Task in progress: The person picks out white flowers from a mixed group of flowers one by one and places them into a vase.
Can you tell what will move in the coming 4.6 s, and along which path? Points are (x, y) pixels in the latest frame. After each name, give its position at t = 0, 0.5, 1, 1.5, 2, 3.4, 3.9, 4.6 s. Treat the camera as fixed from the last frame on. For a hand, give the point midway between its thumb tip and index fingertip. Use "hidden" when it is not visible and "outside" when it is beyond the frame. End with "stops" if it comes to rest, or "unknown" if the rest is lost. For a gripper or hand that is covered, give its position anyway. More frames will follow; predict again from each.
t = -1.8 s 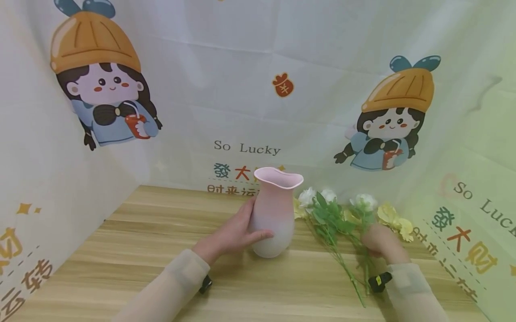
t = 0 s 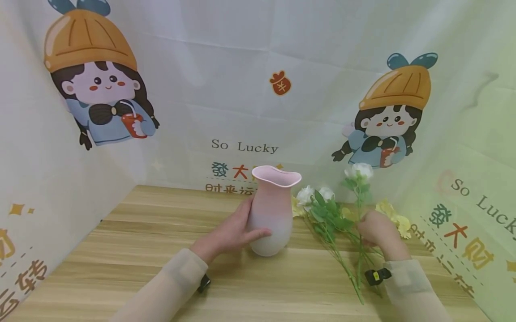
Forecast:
white rose with leafy stem: (359, 200) (358, 194) (355, 188) (352, 183) (349, 174) (355, 151) (347, 141) (344, 128)
right hand: (348, 224) (349, 220) (348, 216) (341, 205) (342, 200) (345, 180) (335, 173) (326, 164)

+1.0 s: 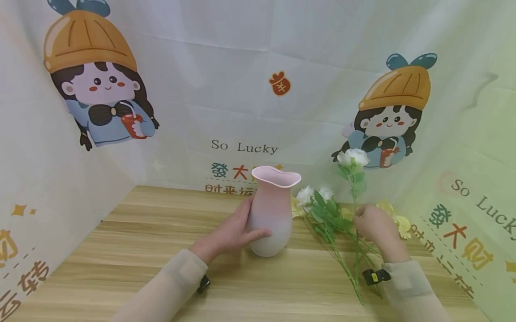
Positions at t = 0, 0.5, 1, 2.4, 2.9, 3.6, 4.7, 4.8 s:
white rose with leafy stem: (355, 189) (351, 183) (349, 175) (355, 151) (347, 141) (343, 128) (379, 116) (389, 112)
right hand: (348, 217) (341, 205) (342, 200) (344, 180) (335, 174) (326, 165) (334, 155) (336, 154)

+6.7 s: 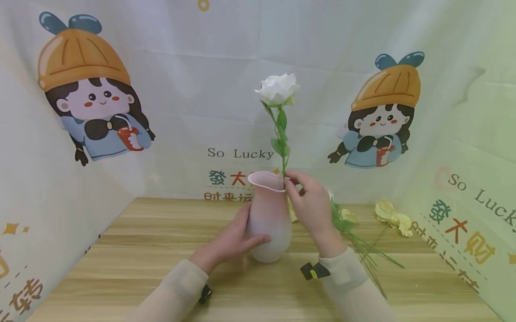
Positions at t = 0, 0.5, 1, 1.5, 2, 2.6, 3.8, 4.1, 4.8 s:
white rose with leafy stem: (282, 143) (253, 170) stops
right hand: (277, 176) (276, 178) (279, 176) (284, 174) (290, 173) (293, 175) (318, 215) (319, 226) (323, 227)

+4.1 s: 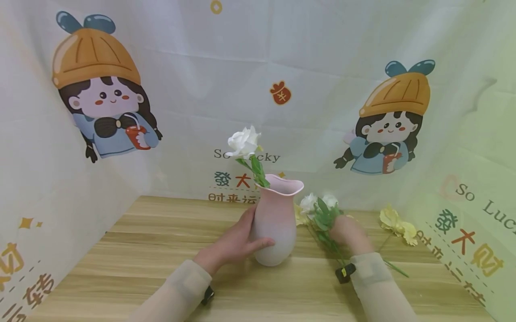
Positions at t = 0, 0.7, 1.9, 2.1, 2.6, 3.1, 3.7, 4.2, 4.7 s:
white rose with leafy stem: (325, 231) (326, 228) (326, 222) (326, 218) (324, 209) (324, 199) (325, 189) (328, 180) (332, 173)
right hand: (323, 230) (327, 232) (328, 224) (329, 223) (329, 216) (319, 203) (319, 194) (320, 186) (322, 180)

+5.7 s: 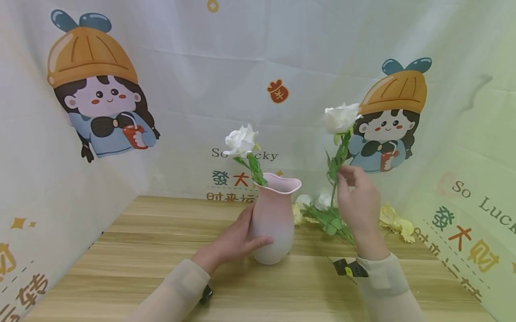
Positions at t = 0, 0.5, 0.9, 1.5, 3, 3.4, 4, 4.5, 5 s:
white rose with leafy stem: (339, 161) (344, 162) (351, 160) (360, 157) (357, 158) (347, 160) (316, 171) (295, 176) (291, 177)
right hand: (328, 171) (332, 169) (336, 164) (343, 160) (332, 163) (322, 169) (298, 179) (286, 183) (288, 180)

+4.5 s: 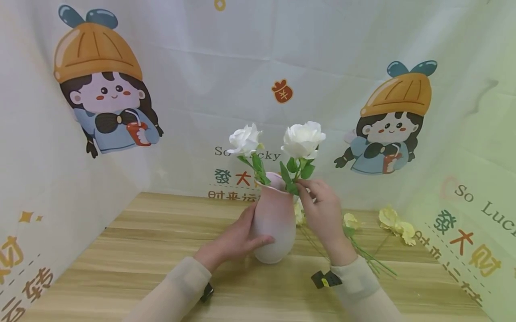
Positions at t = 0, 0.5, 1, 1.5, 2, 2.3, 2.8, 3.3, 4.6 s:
white rose with leafy stem: (298, 176) (294, 177) (289, 178) (279, 182) stops
right hand: (289, 183) (291, 180) (287, 183) (275, 192) (285, 186) (291, 183) (307, 181) (317, 192) (329, 228)

